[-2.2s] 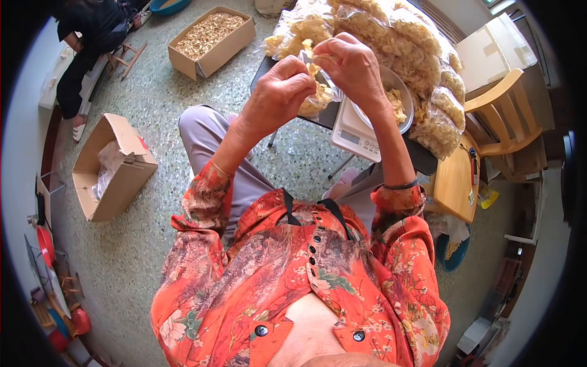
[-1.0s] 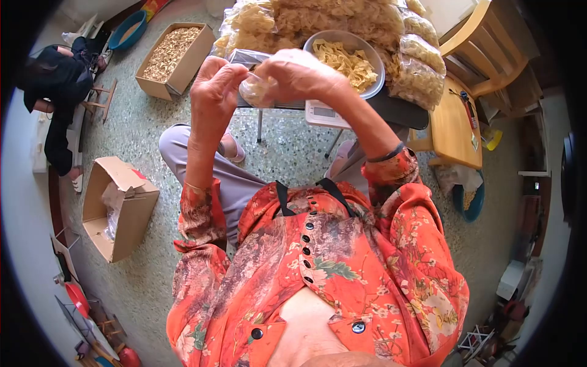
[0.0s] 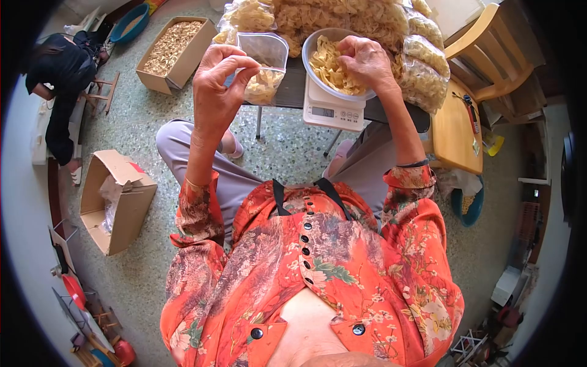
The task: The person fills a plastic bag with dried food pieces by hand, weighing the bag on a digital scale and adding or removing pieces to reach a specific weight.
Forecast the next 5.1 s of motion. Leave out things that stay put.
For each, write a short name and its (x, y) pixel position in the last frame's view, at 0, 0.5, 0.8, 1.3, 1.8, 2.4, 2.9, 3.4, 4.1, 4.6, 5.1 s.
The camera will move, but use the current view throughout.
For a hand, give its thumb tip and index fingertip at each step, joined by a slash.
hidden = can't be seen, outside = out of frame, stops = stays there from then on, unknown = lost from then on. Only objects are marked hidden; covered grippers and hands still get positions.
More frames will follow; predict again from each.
clear zip bag of dried food: (263, 71) (262, 70) (263, 70) (266, 71) (265, 70) (263, 69) (258, 70) (262, 70) (262, 67) (256, 68) (251, 73)
large yellow dried food piece: hidden (338, 36) (339, 46) (341, 46) (345, 31) (267, 36) (264, 61) (268, 61) (267, 59) hidden hidden
yellow dried food strip: hidden hidden hidden hidden hidden hidden hidden hidden (345, 24) (256, 53) hidden
left hand: (256, 70)/(255, 63) (253, 70)/(253, 62) (255, 70)/(254, 62) (258, 67)/(257, 60) (257, 65)/(256, 59) (259, 65)/(256, 59) (248, 68)/(245, 63) (252, 68)/(249, 62) (252, 67)/(250, 61) (248, 69)/(246, 63) (244, 69)/(240, 66)
right hand: (343, 55)/(345, 47) (361, 44)/(362, 39) (359, 51)/(359, 47) (345, 48)/(354, 44) (357, 27)/(358, 28) (289, 21)/(293, 20) (359, 46)/(359, 44) (342, 53)/(348, 51) (345, 19)/(346, 17) (271, 54)/(273, 42) (254, 104)/(263, 77)

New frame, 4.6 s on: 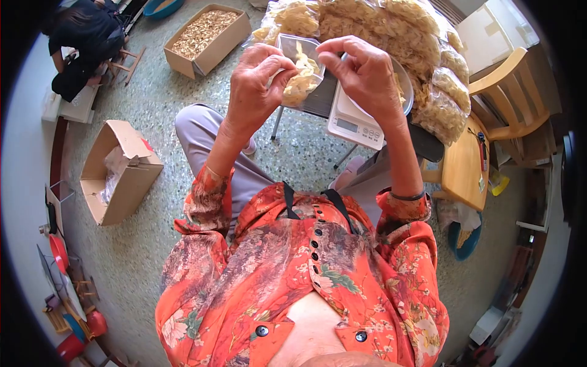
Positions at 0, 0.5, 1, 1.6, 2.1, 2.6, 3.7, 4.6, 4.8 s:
yellow dried food piece: hidden hidden hidden hidden (396, 73) (384, 47) hidden hidden hidden
left hand: (292, 72)/(292, 66) (289, 72)/(286, 68) (289, 70)/(287, 64) (299, 59)/(295, 55) (299, 55)/(296, 50) (290, 65)/(290, 59) (294, 67)/(292, 62) stops
right hand: (318, 63)/(322, 52) (289, 107)/(300, 82) (362, 67)/(359, 59) (390, 87)/(392, 77) (398, 73)/(399, 66) (393, 48)/(389, 43) (389, 88)/(389, 84) (377, 92)/(380, 85) (393, 78)/(394, 75)

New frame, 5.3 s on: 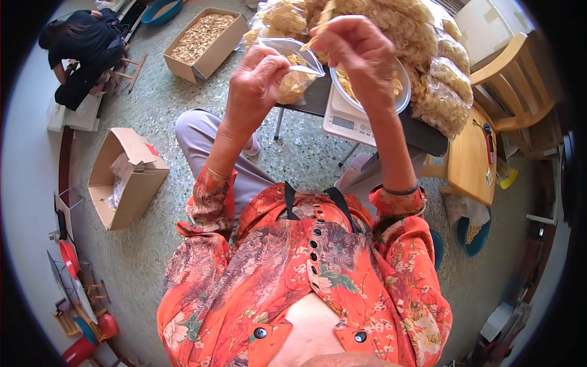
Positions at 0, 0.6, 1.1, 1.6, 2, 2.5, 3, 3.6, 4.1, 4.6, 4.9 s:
clear zip bag of dried food: (293, 73) (289, 79) (297, 76) (297, 79) (303, 78) stops
yellow dried food strip: (322, 24) (297, 70) hidden hidden hidden hidden hidden hidden hidden hidden hidden
yellow dried food piece: hidden hidden hidden hidden hidden hidden hidden (386, 66) (297, 53) (303, 58) (302, 59)
left hand: (286, 69)/(287, 63) (284, 67)/(280, 61) (290, 84)/(292, 70) (283, 86)/(288, 70) (297, 82)/(293, 73) (298, 77)/(294, 69) (295, 73)/(295, 69) (296, 74)/(297, 69) (294, 74)/(292, 66) stops
right hand: (320, 37)/(323, 32) (307, 72)/(306, 62) (313, 60)/(316, 58) (320, 66)/(316, 58) (322, 59)/(319, 55) (357, 55)/(357, 48) (374, 94)/(369, 81) (393, 61)/(388, 57) (326, 44)/(332, 36) (382, 78)/(385, 72) (383, 73)/(384, 68)

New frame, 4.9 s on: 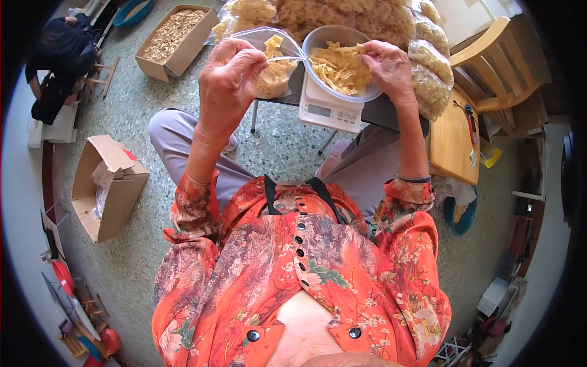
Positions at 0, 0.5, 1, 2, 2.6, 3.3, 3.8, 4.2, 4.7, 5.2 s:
curled yellow dried food piece: (355, 52) (361, 42) (362, 42) hidden hidden hidden hidden hidden hidden hidden
right hand: (360, 56)/(361, 51) (369, 44)/(372, 40) (365, 46)/(366, 45) (373, 72)/(363, 63) (373, 65)/(372, 56) (288, 46)/(289, 32) (279, 85)/(278, 66) (287, 64)/(282, 51) (353, 82)/(356, 68) (358, 47)/(362, 39)

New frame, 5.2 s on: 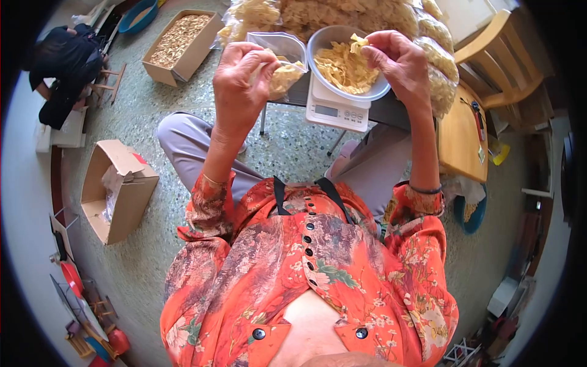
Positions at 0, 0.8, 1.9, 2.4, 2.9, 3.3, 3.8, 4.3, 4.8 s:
long yellow dried food strip: hidden hidden (347, 84) (327, 33) hidden hidden hidden hidden hidden
right hand: (362, 49)/(365, 41) (360, 89)/(365, 77) (346, 94)/(349, 86) (349, 23)/(348, 15) (286, 54)/(292, 43) (360, 59)/(359, 50) (353, 65)/(348, 61) (364, 49)/(362, 47) (363, 44)/(356, 39)

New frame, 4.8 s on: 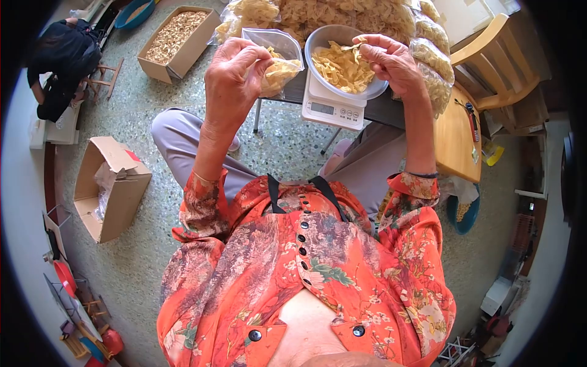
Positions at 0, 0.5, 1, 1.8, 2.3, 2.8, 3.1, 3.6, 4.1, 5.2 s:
pinch of yellow dried food strips: (355, 50) (295, 26) hidden hidden hidden hidden hidden hidden hidden hidden
left hand: (269, 61)/(267, 54) (270, 61)/(267, 54) (260, 64)/(255, 58) (261, 61)/(254, 59) (261, 60)/(256, 57) (264, 61)/(260, 55) (267, 61)/(266, 53) (265, 60)/(260, 54) (262, 62)/(258, 57) (266, 59)/(263, 53)
right hand: (363, 45)/(356, 40) (308, 25)/(309, 16) (274, 86)/(269, 57) (338, 39)/(336, 29) (343, 57)/(344, 44) (353, 45)/(353, 41) (366, 37)/(367, 34) (299, 40)/(304, 32) (355, 65)/(354, 56) (294, 38)/(302, 32)

